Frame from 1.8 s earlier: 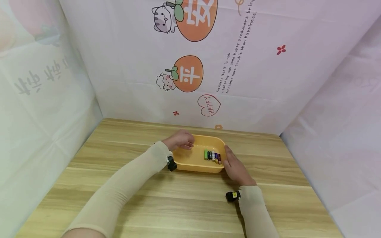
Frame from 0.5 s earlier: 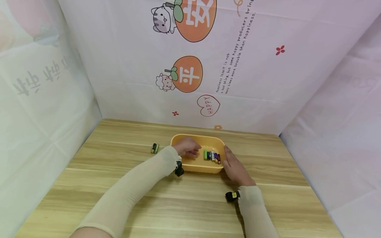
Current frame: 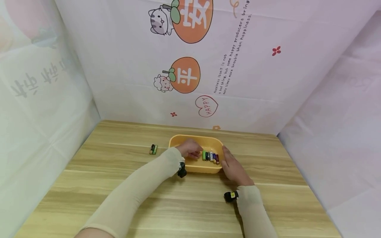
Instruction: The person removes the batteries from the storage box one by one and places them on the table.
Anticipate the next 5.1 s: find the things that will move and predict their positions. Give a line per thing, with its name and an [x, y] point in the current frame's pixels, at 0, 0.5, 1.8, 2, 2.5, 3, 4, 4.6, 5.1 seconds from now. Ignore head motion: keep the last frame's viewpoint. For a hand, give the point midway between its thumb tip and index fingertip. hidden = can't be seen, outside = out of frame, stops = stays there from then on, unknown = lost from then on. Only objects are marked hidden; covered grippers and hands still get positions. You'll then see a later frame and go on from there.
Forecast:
bright green battery: [204, 156] [204, 156] [201, 159] [200, 159] [199, 158] [202, 155] [204, 152] [201, 152] [196, 150]

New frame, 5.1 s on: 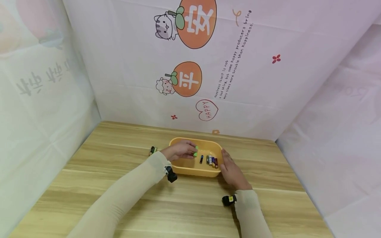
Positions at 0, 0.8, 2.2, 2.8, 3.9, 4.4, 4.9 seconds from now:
bright green battery: [196, 152] [188, 149] [168, 147] [159, 147] [148, 149] stops
left hand: [201, 149] [193, 146] [173, 144] [163, 144] [152, 145] stops

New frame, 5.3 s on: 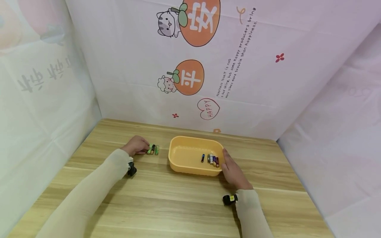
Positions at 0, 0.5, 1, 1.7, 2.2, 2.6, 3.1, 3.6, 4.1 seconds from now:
yellow plastic storage box: [196, 156] [196, 156] [193, 155] [194, 151] [196, 157] [197, 156] [193, 153] [186, 151] [186, 151]
right hand: [228, 156] [228, 155] [224, 154] [224, 155] [227, 155] [228, 155] [223, 151] [216, 148] [217, 148]

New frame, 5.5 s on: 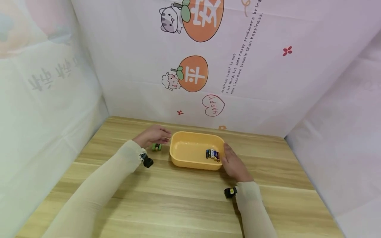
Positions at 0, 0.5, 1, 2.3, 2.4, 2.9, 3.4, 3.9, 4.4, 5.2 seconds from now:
black and blue battery: [207, 154] [207, 154] [207, 154] [207, 154] [207, 154] [207, 154] [198, 154] [198, 155] [200, 152] [202, 142]
left hand: [175, 135] [190, 141] [193, 142] [207, 150] [208, 151] [210, 152] [210, 155] [209, 154] [213, 151] [215, 142]

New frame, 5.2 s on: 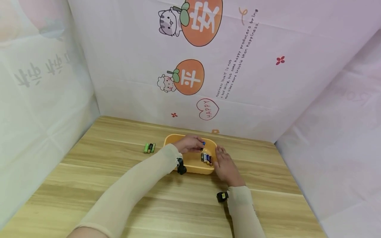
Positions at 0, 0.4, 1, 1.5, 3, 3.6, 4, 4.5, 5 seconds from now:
black and blue battery: [202, 146] [198, 144] [188, 142] [178, 139] [149, 141] [142, 144] stops
left hand: [208, 145] [203, 143] [193, 141] [183, 137] [153, 140] [147, 143] stops

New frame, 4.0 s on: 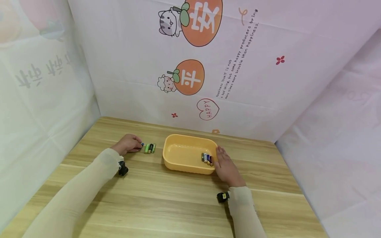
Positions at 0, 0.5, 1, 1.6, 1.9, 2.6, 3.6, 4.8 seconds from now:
left hand: [146, 144] [147, 145] [147, 145] [147, 145] [147, 143] [156, 137] [176, 137] [189, 141]

